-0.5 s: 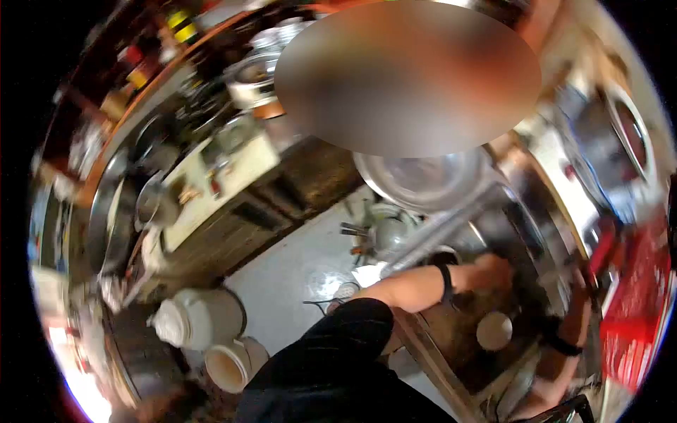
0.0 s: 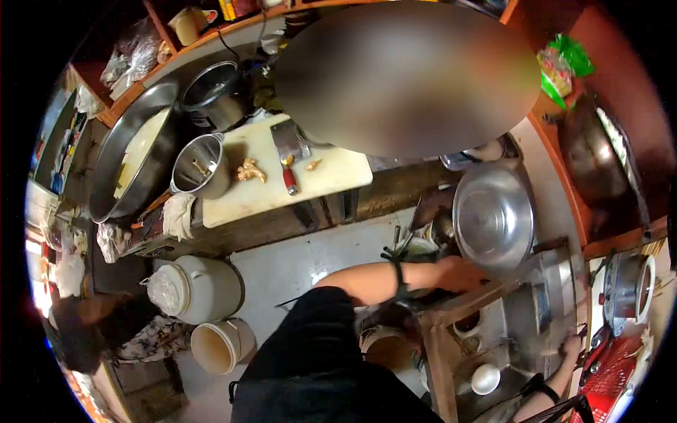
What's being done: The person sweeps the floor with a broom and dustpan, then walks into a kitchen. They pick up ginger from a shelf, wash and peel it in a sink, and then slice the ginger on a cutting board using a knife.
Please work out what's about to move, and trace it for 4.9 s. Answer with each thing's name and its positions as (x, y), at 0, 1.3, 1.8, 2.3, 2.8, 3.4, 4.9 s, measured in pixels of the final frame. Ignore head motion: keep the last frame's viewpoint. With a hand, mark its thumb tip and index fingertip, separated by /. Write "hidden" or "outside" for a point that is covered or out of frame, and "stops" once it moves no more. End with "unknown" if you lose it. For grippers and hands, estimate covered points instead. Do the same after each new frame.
cleaver with red handle: (287, 147) (284, 138) (278, 116) (331, 134) (322, 158) (323, 159) (301, 156)
large knobby ginger root: (251, 170) (249, 172) (247, 156) stops
small oval ginger piece: hidden hidden (283, 147) (283, 147) (283, 147) (283, 147) (290, 163)
left hand: (472, 287)/(478, 280) (249, 181)/(245, 172) (252, 161)/(244, 159) (275, 154)/(270, 150) (309, 165)/(306, 167) (307, 166)/(305, 168) (288, 164)/(285, 165)
right hand: (565, 336)/(565, 341) (280, 171)/(283, 147) (292, 127)/(291, 127) (353, 141)/(361, 141) (345, 159)/(353, 159) (342, 159)/(352, 159) (320, 156)/(330, 156)

